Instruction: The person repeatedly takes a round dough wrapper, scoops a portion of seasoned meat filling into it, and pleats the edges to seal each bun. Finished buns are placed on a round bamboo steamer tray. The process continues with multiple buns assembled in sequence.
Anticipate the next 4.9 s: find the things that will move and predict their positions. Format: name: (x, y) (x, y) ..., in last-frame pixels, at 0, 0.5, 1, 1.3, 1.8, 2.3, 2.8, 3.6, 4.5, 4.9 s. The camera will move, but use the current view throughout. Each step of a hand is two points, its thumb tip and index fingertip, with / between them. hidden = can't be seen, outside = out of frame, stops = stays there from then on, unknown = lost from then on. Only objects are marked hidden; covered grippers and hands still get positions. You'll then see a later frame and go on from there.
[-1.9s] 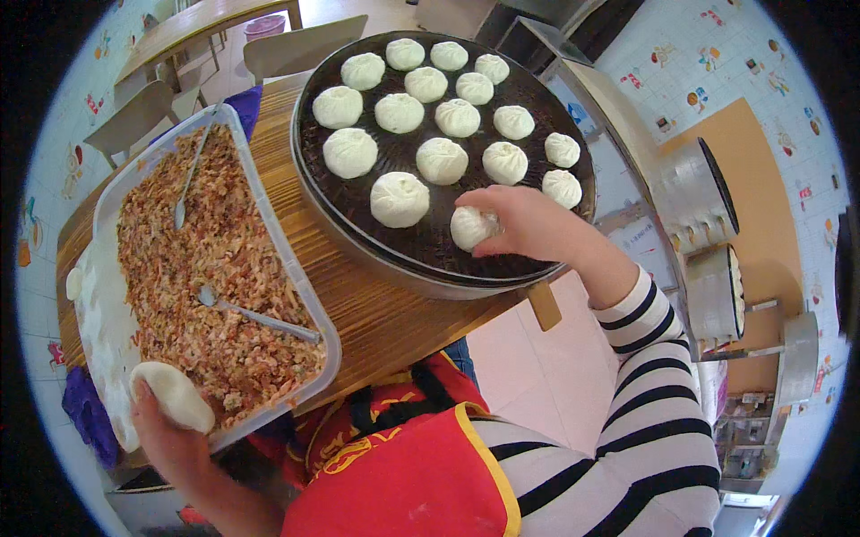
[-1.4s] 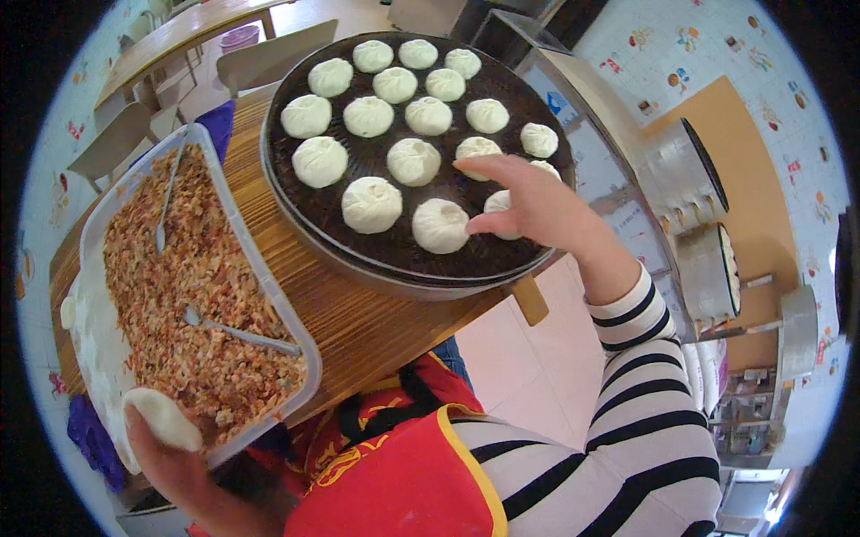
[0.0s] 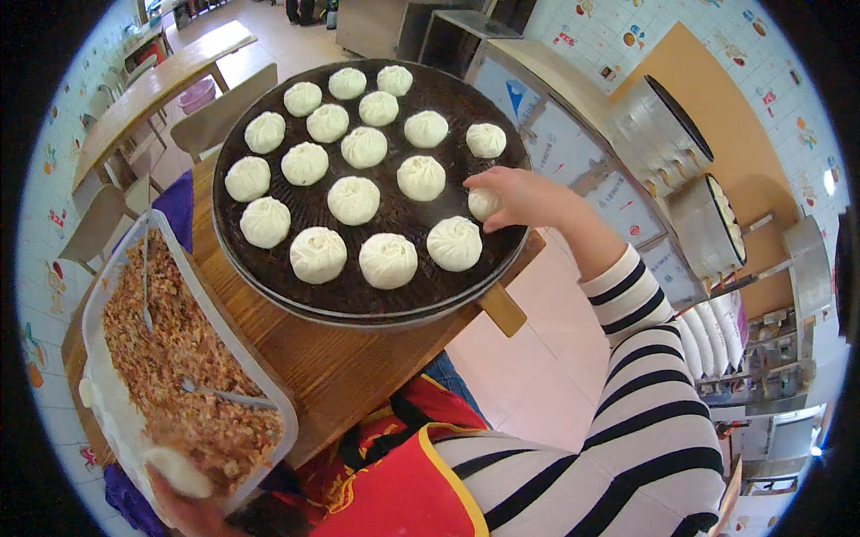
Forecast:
pleated white bun: (485, 140) (499, 125) (488, 154) (486, 158) (479, 167) stops
round dough wrapper: (179, 471) (181, 469) (180, 468) (176, 466) (149, 489) (143, 478) (145, 475) (164, 452) (169, 425) (169, 438)
metal spoon: (226, 395) (226, 395) (226, 395) (226, 395) (226, 395) (197, 371) (231, 430) (205, 383) (223, 383) (229, 383)
left hand: (145, 466)/(153, 448) (157, 463)/(145, 448) (154, 467)/(143, 449) (152, 470)/(155, 453) (116, 495)/(119, 465) (127, 490)/(124, 467) (124, 486)/(125, 463) (155, 449)/(144, 431) (176, 418)/(156, 410) (152, 447)/(148, 423)
right hand: (492, 223)/(473, 188) (489, 131)/(498, 123) (485, 171)/(477, 137) (483, 178)/(478, 142) (217, 395)/(213, 383) (177, 386)/(183, 376) (245, 431)/(222, 429) (211, 381)/(195, 377) (199, 423)/(199, 413) (249, 382)/(234, 371)

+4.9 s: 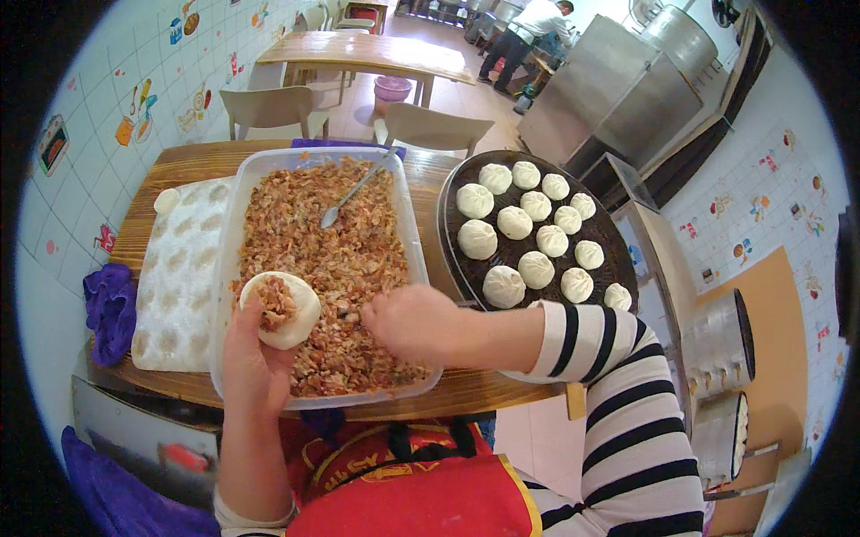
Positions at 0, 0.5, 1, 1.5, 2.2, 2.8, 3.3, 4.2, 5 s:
round dough wrapper: (279, 309) (270, 316) (264, 316) (279, 312) (322, 304) (307, 307) (256, 294) (257, 308) (276, 297)
metal spoon: (363, 317) (371, 316) (382, 315) (395, 313) (347, 267) (331, 290) (355, 318) (381, 360) (372, 302)
left hand: (258, 299)/(263, 281) (260, 308)/(254, 285) (256, 310)/(246, 284) (270, 304)/(263, 280) (321, 297)/(318, 275) (313, 300)/(298, 276) (230, 289)/(238, 269) (250, 304)/(251, 276) (249, 288)/(266, 266)
right hand: (392, 328)/(382, 313) (406, 384)/(393, 373) (366, 363)/(341, 351) (412, 328)/(399, 326) (391, 298)/(359, 266) (370, 329)/(349, 294) (393, 332)/(375, 316) (399, 360)/(376, 356) (370, 290)/(371, 274)

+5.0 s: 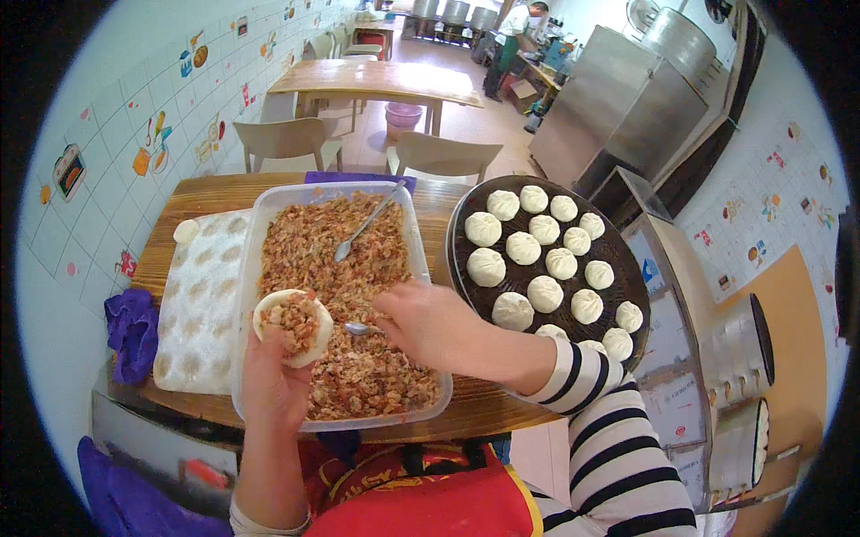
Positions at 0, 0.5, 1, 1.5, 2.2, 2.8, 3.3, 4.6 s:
round dough wrapper: (293, 328) (291, 337) (327, 347) (340, 359) (331, 330) (343, 349) (332, 313) (344, 338)
left hand: (267, 319)/(283, 299) (257, 327)/(290, 304) (320, 343)/(319, 308) (335, 364)/(323, 293) (308, 328)/(323, 300) (327, 363)/(343, 314) (312, 321)/(322, 291) (342, 331)/(343, 298)
right hand: (380, 321)/(382, 305) (366, 318)/(362, 314) (369, 338)/(356, 325) (372, 352)/(363, 338) (369, 317)/(359, 303) (369, 353)/(359, 339) (360, 321)/(355, 309) (370, 339)/(360, 322)

